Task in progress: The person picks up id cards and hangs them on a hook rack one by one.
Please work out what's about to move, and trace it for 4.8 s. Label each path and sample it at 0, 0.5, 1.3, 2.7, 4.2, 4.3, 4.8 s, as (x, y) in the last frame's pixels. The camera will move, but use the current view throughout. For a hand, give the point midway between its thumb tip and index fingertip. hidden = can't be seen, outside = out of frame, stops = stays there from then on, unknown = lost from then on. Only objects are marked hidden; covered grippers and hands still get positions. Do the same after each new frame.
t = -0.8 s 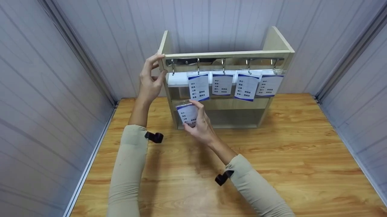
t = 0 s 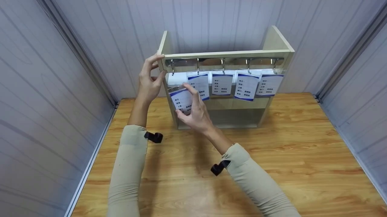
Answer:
white and blue ID card in clear holder: (181, 99) (179, 92) (176, 87) stops
right hand: (179, 97) (176, 90) (174, 85) (174, 83) (177, 108) (177, 109) (181, 118)

